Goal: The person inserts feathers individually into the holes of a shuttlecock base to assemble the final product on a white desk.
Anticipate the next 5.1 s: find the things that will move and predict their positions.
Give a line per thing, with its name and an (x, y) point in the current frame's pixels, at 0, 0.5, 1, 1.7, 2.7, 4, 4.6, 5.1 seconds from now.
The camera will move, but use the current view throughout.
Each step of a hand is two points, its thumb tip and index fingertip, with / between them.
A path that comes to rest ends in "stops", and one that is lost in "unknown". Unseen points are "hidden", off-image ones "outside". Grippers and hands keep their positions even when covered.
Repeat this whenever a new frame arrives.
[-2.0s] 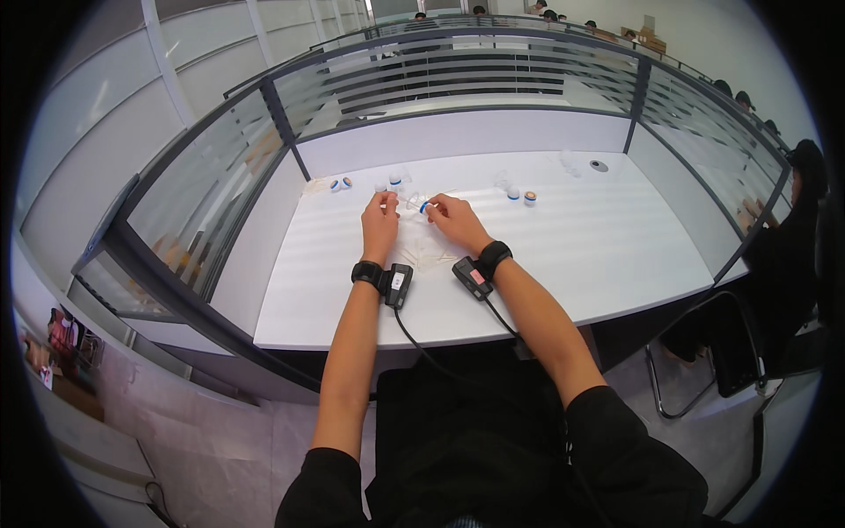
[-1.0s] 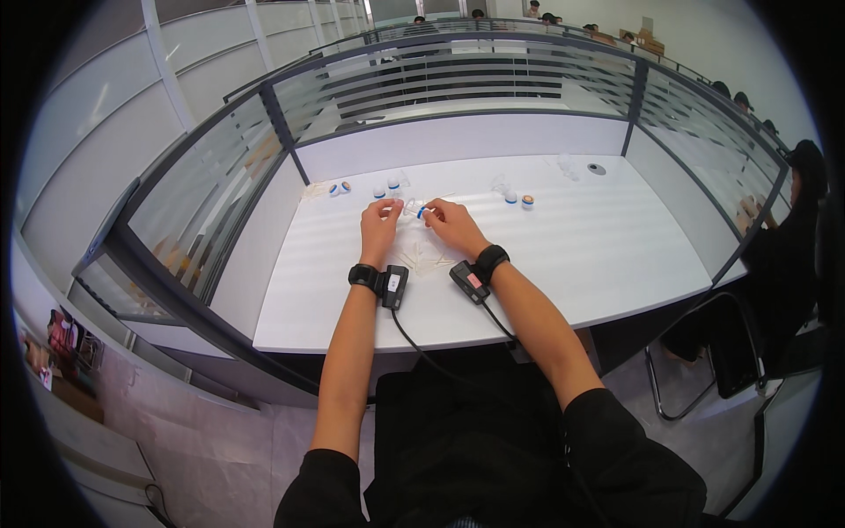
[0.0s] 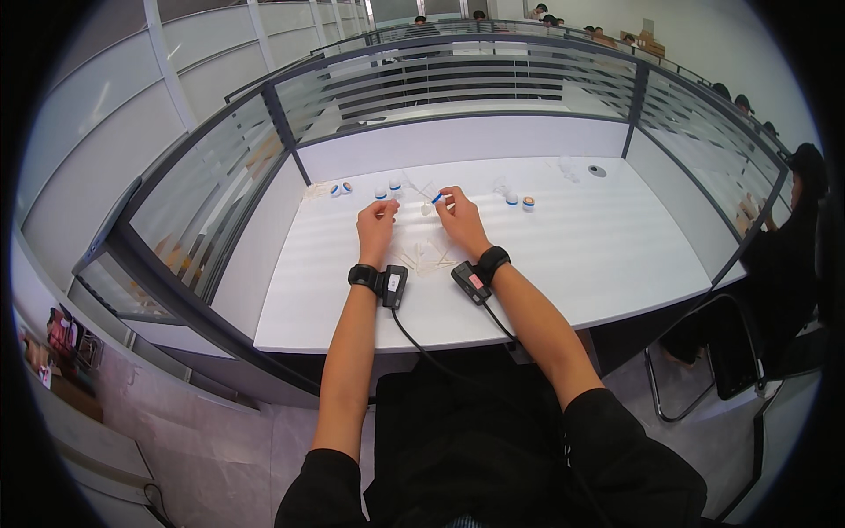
shuttlecock base with blue band and white plastic frame: (434, 198) (433, 200) (432, 202) (428, 201) (411, 204) (412, 210) stops
left hand: (394, 200)/(398, 206) (393, 206)/(403, 199) (396, 198)/(400, 197) (395, 201)/(398, 199) (408, 200)/(405, 202) (414, 207)/(406, 210) stops
right hand: (437, 202)/(441, 193) (435, 205)/(438, 195) (433, 207)/(437, 196) (431, 200)/(436, 197) (441, 208)/(442, 197) (425, 224)/(432, 201) (441, 215)/(454, 197) (444, 212)/(454, 210)

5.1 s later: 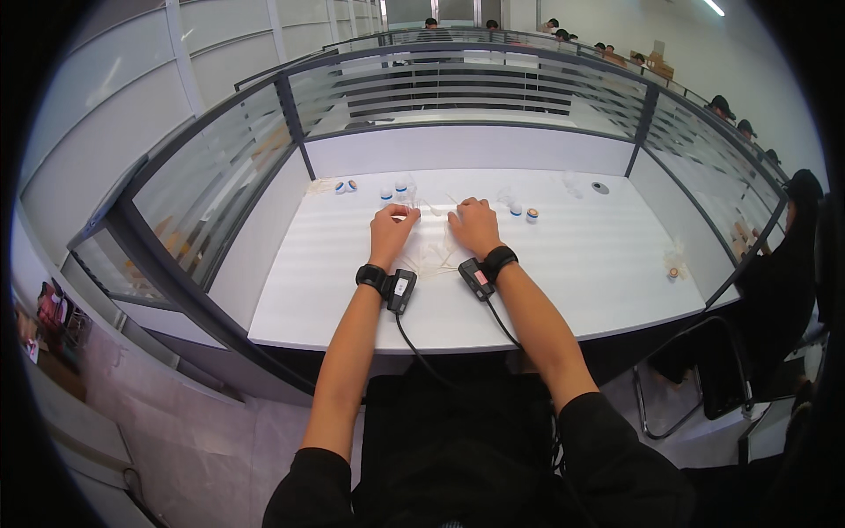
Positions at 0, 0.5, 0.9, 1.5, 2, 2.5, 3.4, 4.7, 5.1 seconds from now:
shuttlecock base with blue band and white plastic frame: (416, 214) (417, 213) (415, 214) (419, 213) (417, 213) (416, 214) (416, 210) (428, 220) (432, 235)
cork-topped shuttlecock base with blue band: (673, 273) (673, 273) (673, 273) hidden hidden (673, 270) hidden (452, 273) (452, 273)
bunch of loose white feathers: (672, 260) (672, 260) (672, 260) (672, 259) (673, 259) (667, 256) (590, 249) (461, 256) (461, 256)
left hand: (419, 211)/(411, 214) (418, 212)/(411, 215) (417, 213)/(408, 215) (419, 210)/(411, 213) (418, 213)/(410, 217) (418, 212)/(410, 217) (419, 210)/(410, 215) (426, 214)/(421, 211) (426, 229)/(433, 228)
right hand: (451, 217)/(460, 216) (453, 217)/(451, 217) (451, 215)/(452, 206) (672, 189)/(672, 188) (682, 236)/(675, 236) (695, 231)/(684, 230) (587, 224)/(580, 220) (463, 220)/(463, 215) (447, 237)/(444, 231)

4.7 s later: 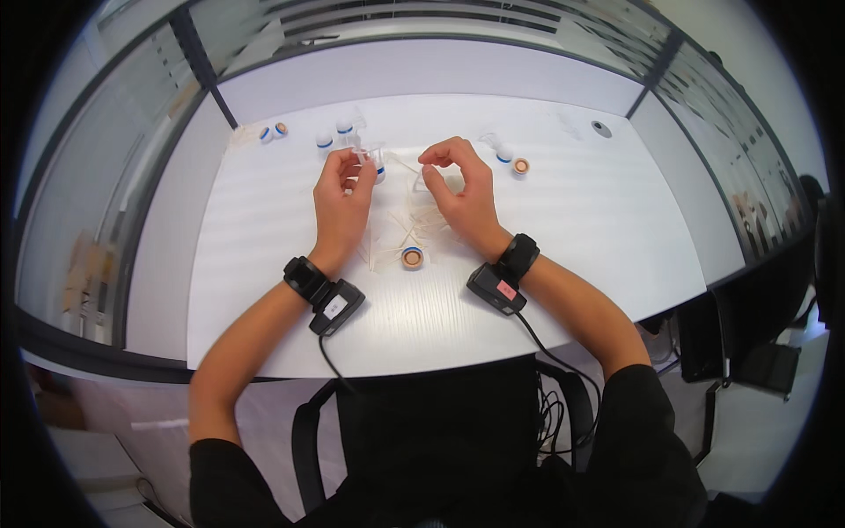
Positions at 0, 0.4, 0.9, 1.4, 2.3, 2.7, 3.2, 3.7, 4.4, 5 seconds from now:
shuttlecock base with blue band and white plastic frame: (378, 168) (383, 195) (376, 199) (393, 210) (389, 222) (397, 219) (372, 204) (372, 201) (383, 200) (362, 210)
left hand: (373, 161)/(367, 155) (374, 187)/(384, 182) (353, 188)/(374, 188) (374, 205)/(387, 198) (366, 197)/(372, 197) (370, 190)/(377, 194) (350, 187)/(372, 186) (354, 186)/(375, 185) (361, 186)/(381, 184) (343, 192)/(361, 190)
right hand: (428, 171)/(428, 163) (405, 197)/(400, 190) (417, 243)/(407, 220) (420, 229)/(403, 203) (425, 257)/(414, 234) (448, 229)/(429, 225) (414, 246)/(398, 202) (414, 255)/(396, 205) (423, 230)/(409, 220) (416, 261)/(409, 261)

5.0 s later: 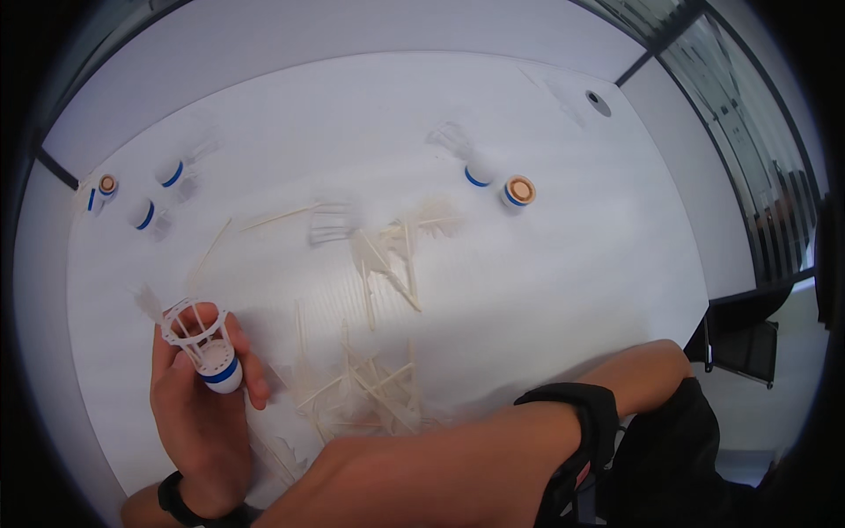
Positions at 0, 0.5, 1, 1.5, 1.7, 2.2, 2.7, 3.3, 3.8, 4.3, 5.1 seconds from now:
shuttlecock base with blue band and white plastic frame: (214, 359) (222, 371) (186, 350) (202, 358) (185, 366) (198, 370) (198, 382) (283, 362) (236, 339) (229, 348) (240, 344)
single white feather: hidden hidden hidden hidden hidden hidden hidden hidden (286, 275) (298, 269) (280, 254)
left hand: (167, 349)/(202, 310) (168, 354)/(205, 307) (153, 339)/(192, 295) (157, 346)/(197, 298) (151, 358)/(186, 307) (162, 360)/(200, 307) (166, 367)/(202, 321) (243, 346)/(277, 307) (189, 329)/(229, 290) (191, 342)/(244, 311) (195, 340)/(250, 307)

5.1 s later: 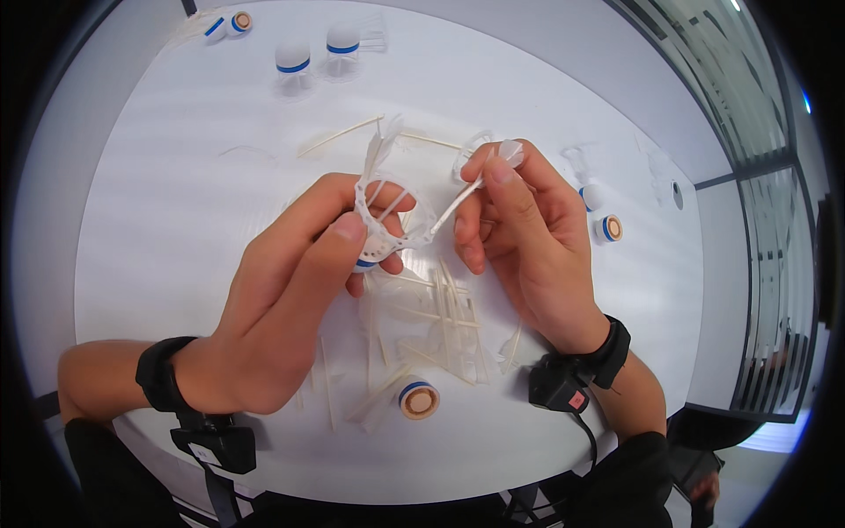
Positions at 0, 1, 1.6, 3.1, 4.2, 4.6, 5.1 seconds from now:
shuttlecock base with blue band and white plastic frame: (378, 242) (361, 275) (366, 380) (364, 271) (324, 172) (349, 238) outside
single white feather: (475, 185) (484, 200) (509, 206) (517, 173) (611, 162) (607, 141) (596, 136)
left hand: (343, 210)/(395, 212) (341, 221)/(381, 232) (413, 429)/(367, 348) (327, 236)/(364, 217) (346, 168)/(335, 114) (385, 285)/(427, 157) outside
right hand: (505, 161)/(461, 179) (507, 197)/(500, 160) (551, 203)/(550, 163) (515, 177)/(528, 150) (608, 132)/(616, 131) (605, 133)/(611, 133) (591, 130)/(598, 128)

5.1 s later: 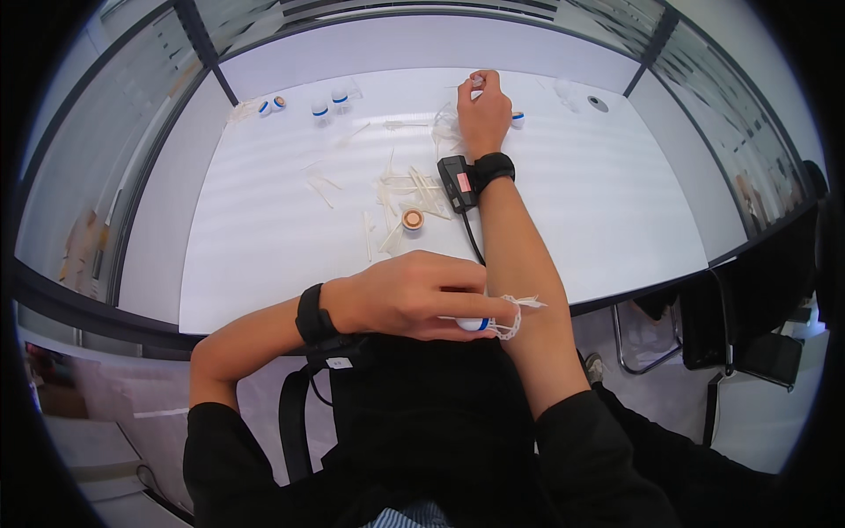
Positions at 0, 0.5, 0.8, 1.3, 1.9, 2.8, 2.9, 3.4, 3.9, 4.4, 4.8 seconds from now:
shuttlecock base with blue band and white plastic frame: (485, 321) (489, 285) (474, 236) (470, 193) (463, 183) (441, 196) (439, 198) (438, 184) (327, 123) (334, 130) (335, 132)
single white feather: (474, 83) (469, 79) (462, 72) (454, 70) (447, 73) (452, 71) (451, 71) (455, 70) (434, 74) (369, 98) (367, 99)
left hand: (483, 334)/(518, 315) (473, 298)/(512, 295) (465, 248)/(501, 243) (459, 209)/(487, 204) (502, 251)/(533, 247) (464, 214)/(499, 196) (448, 196)/(473, 176) (444, 198)/(439, 173) (346, 128)/(335, 118) (351, 136)/(339, 124) (355, 141)/(342, 125)
right hand: (467, 82)/(475, 80) (464, 78)/(468, 77) (455, 72)/(460, 70) (448, 69)/(453, 67) (445, 72)/(450, 69) (447, 70)/(451, 69) (446, 70)/(452, 69) (449, 70)/(455, 68) (417, 73)/(427, 67) (363, 98)/(367, 94) (366, 93)/(370, 89)

